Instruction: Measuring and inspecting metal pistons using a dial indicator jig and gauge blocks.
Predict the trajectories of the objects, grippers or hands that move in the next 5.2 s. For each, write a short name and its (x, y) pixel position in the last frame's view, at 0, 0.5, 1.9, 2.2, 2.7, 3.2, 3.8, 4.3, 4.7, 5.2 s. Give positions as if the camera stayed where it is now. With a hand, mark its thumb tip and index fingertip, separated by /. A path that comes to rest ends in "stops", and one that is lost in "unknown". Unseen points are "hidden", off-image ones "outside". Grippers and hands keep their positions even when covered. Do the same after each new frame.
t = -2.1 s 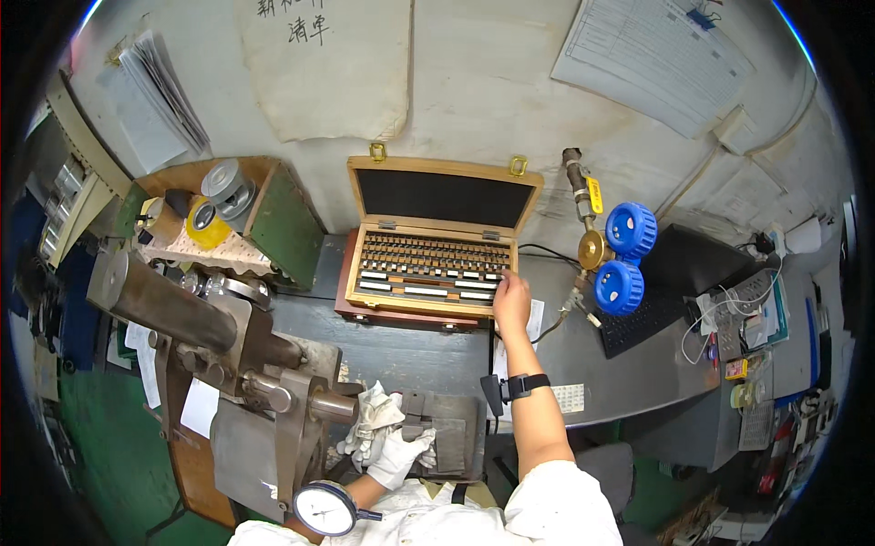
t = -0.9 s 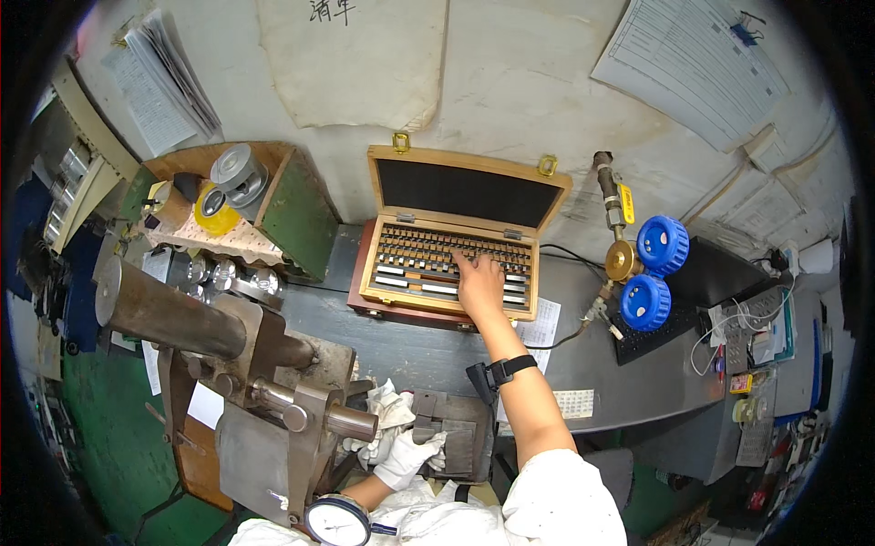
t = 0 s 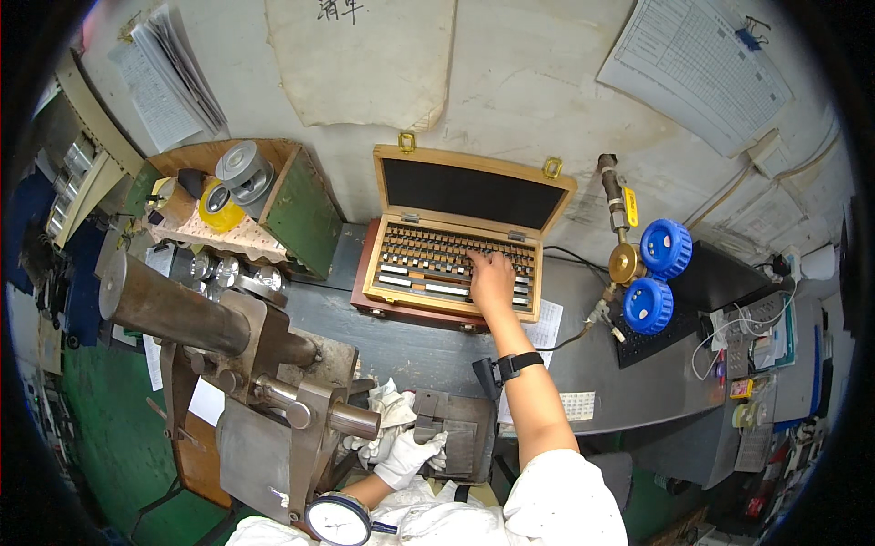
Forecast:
metal piston: (425, 437) (427, 438) (441, 435) (438, 442) (421, 463) (427, 464) (428, 454) (436, 475) stops
small thin gauge block: hidden (467, 253) (456, 423) (447, 433) (430, 456) (435, 454) (450, 444) (443, 460) (442, 466) (441, 472)
left hand: (442, 444)/(444, 438) (446, 442)/(438, 425) (456, 437)/(457, 440) (453, 447)/(454, 446) (422, 442)/(426, 444) (431, 446)/(434, 445) (429, 441)/(438, 442) (441, 460)/(452, 459) (438, 456)/(452, 462) (437, 459)/(452, 467)
right hand: (477, 270)/(470, 253) (465, 261)/(466, 255) (457, 423)/(457, 422) (454, 434)/(453, 432) (438, 457)/(436, 451) (439, 460)/(442, 451) (457, 449)/(460, 440) (446, 468)/(446, 458) (442, 476)/(442, 464) (444, 482)/(446, 474)

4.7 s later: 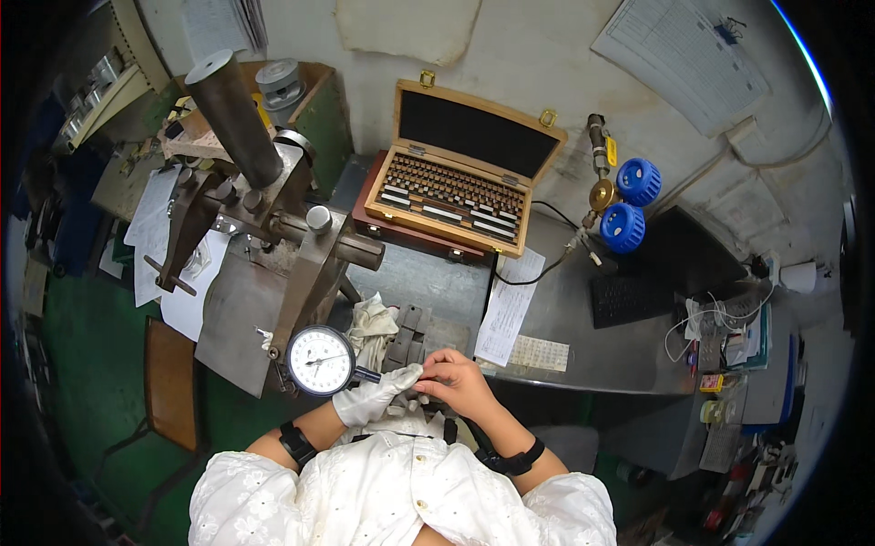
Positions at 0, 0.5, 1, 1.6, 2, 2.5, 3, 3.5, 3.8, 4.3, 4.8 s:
metal piston: (409, 393) (410, 405) (414, 413) (419, 421) (406, 437) (349, 453) (274, 469) (250, 431) (249, 404) (211, 372) (180, 342)
left hand: (415, 368)/(428, 382) (413, 377)/(426, 393) (412, 384)/(430, 410) (416, 395)/(433, 406) (400, 416)/(413, 409) (337, 440)/(358, 435) (259, 461)/(268, 447) (234, 422)/(247, 413) (231, 392)/(247, 390) (204, 357)/(221, 370) (181, 319)/(197, 340)
right hand: (417, 389)/(418, 378) (419, 396)/(422, 390) (417, 408)/(423, 402) (423, 417)/(426, 410) (406, 429)/(409, 422) (340, 447)/(341, 439) (251, 469)/(255, 461) (213, 427)/(218, 420) (195, 395)/(201, 390) (186, 360)/(193, 357) (171, 333)/(176, 332)

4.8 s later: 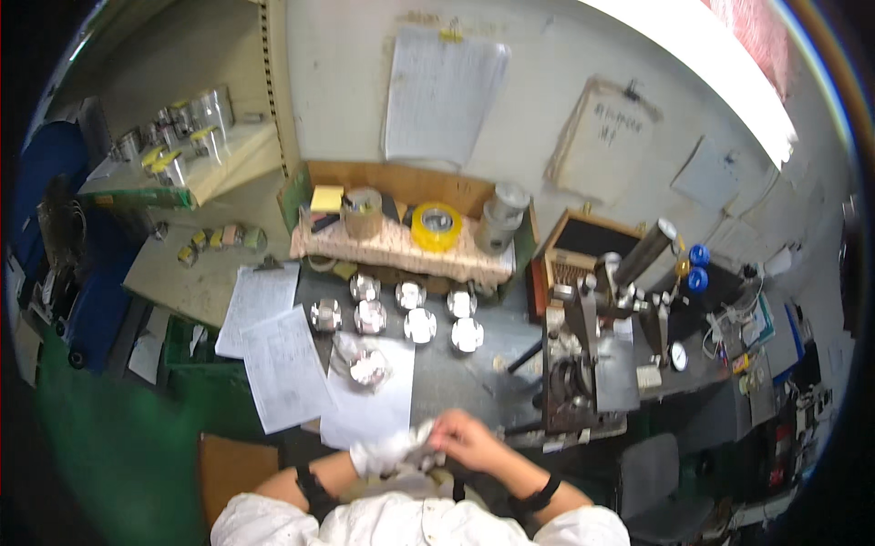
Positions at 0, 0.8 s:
metal piston: (425, 453) (449, 414)
left hand: (430, 429)/(446, 444) (456, 424)/(473, 397)
right hand: (432, 445)/(434, 443) (464, 404)/(462, 396)

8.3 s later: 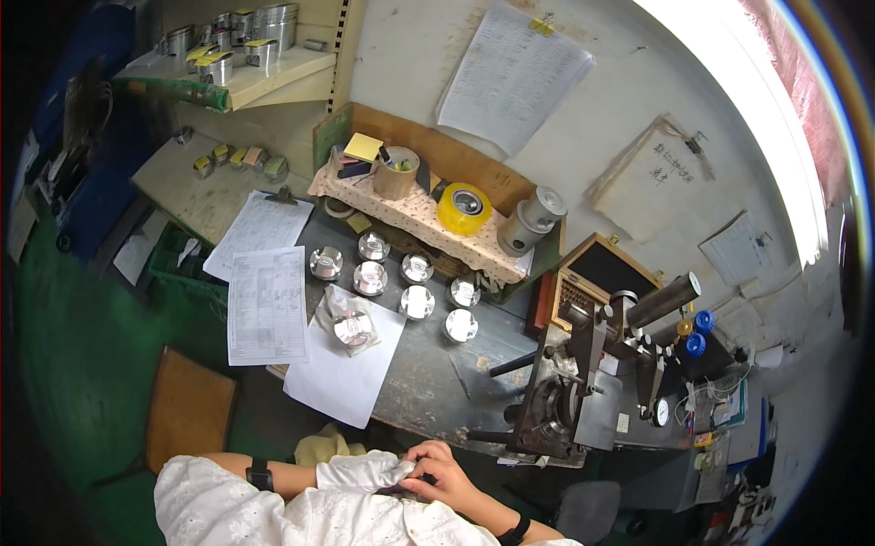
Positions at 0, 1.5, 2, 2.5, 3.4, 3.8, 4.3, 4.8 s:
metal piston: (398, 487) (399, 482) (425, 432) (431, 424) (419, 466) (427, 507) (473, 517) (474, 515)
left hand: (407, 473)/(397, 480) (412, 460)/(413, 475) (433, 411)/(446, 424) (443, 393)/(451, 433) (430, 453)/(432, 466) (446, 492)/(435, 507) (496, 490)/(481, 499) (495, 482)/(482, 489)
right hand: (402, 487)/(412, 480) (403, 480)/(410, 472) (429, 429)/(436, 419) (444, 422)/(451, 410) (425, 470)/(437, 465) (444, 506)/(450, 502) (494, 525)/(495, 520) (494, 520)/(497, 515)

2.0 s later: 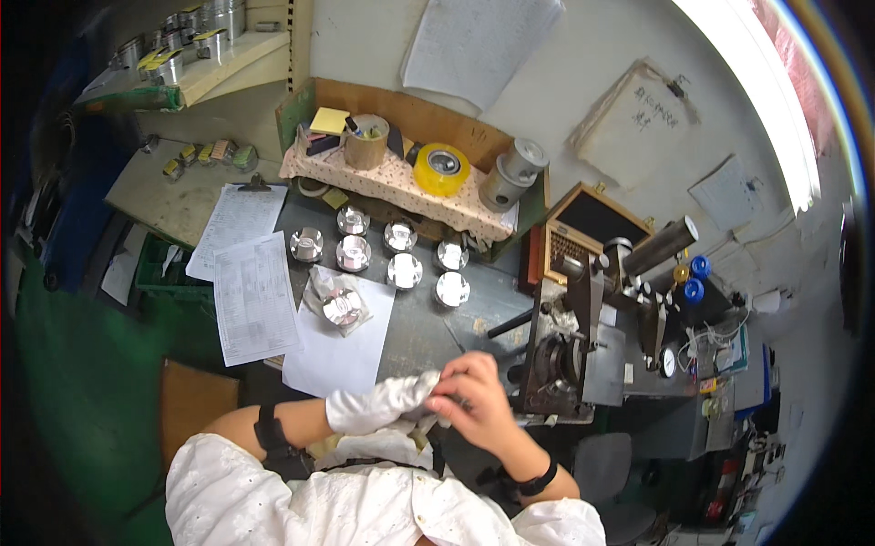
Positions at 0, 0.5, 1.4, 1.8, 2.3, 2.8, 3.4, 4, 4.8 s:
metal piston: (427, 408) (430, 402) (426, 443) (441, 483) (489, 487) (490, 484) (479, 477) (472, 471) (470, 473)
left hand: (432, 386)/(447, 396) (438, 368)/(453, 407) (435, 429)/(439, 442) (458, 466)/(449, 481) (508, 457)/(494, 467) (506, 448)/(495, 456) (489, 445)/(481, 451) (485, 436)/(478, 440) (487, 449)/(482, 450)
right hand: (430, 405)/(436, 394) (444, 397)/(449, 383) (432, 449)/(443, 442) (458, 482)/(463, 476) (511, 493)/(512, 488) (510, 488)/(512, 482) (503, 479)/(504, 475) stops

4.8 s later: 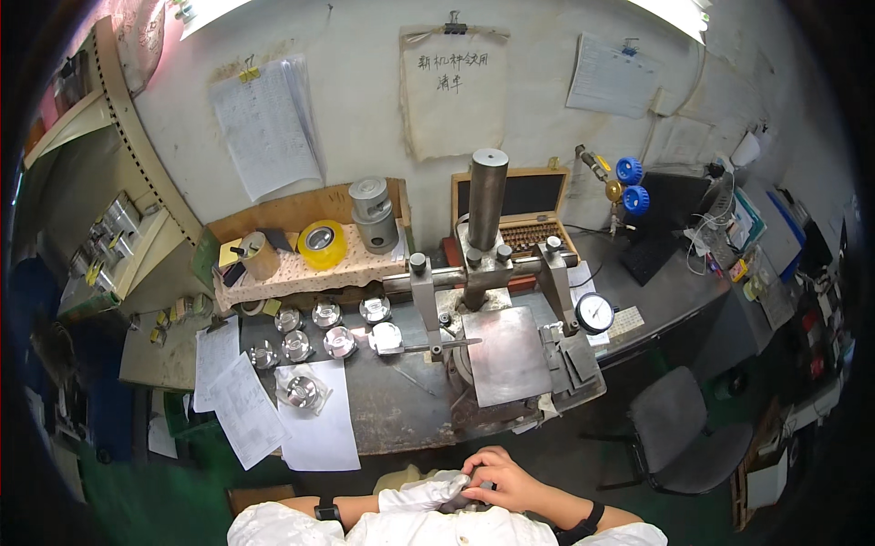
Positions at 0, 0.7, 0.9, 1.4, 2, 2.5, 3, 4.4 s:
metal piston: (459, 500) (455, 491) (451, 480) (465, 448) (442, 442) (446, 445) (444, 445) (424, 462)
flat dark steel plate: (580, 358) (580, 358) (580, 358) (580, 358) (580, 358) (576, 356) (578, 358) (516, 375)
left hand: (461, 473)/(470, 473) (457, 470)/(474, 479) (458, 460)/(478, 456) (467, 417)/(493, 431) (434, 408)/(467, 434) (435, 414)/(469, 436) (428, 412)/(461, 431) (430, 456)/(449, 455)
right hand: (466, 497)/(474, 492) (459, 483)/(473, 475) (462, 474)/(474, 462) (478, 443)/(485, 424) (607, 366)/(607, 371) (563, 374)/(588, 365) (566, 372)/(588, 362) (519, 408)/(535, 361)

